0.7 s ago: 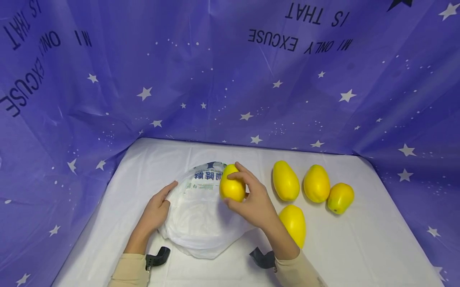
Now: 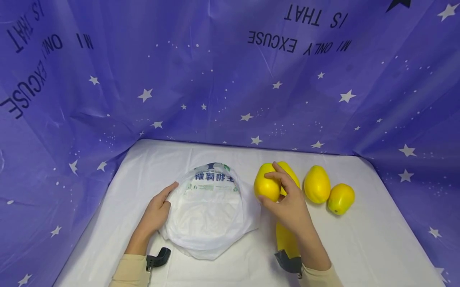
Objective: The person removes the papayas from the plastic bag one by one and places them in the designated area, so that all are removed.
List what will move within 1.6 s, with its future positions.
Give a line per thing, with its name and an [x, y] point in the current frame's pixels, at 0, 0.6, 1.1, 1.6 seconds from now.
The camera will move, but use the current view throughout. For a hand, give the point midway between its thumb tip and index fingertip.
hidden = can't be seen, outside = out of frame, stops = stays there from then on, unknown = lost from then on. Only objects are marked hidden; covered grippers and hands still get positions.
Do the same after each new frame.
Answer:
small yellow papaya: [267, 184] [298, 189] [313, 199] [320, 216]
right hand: [262, 188] [293, 192] [309, 200] [316, 216]

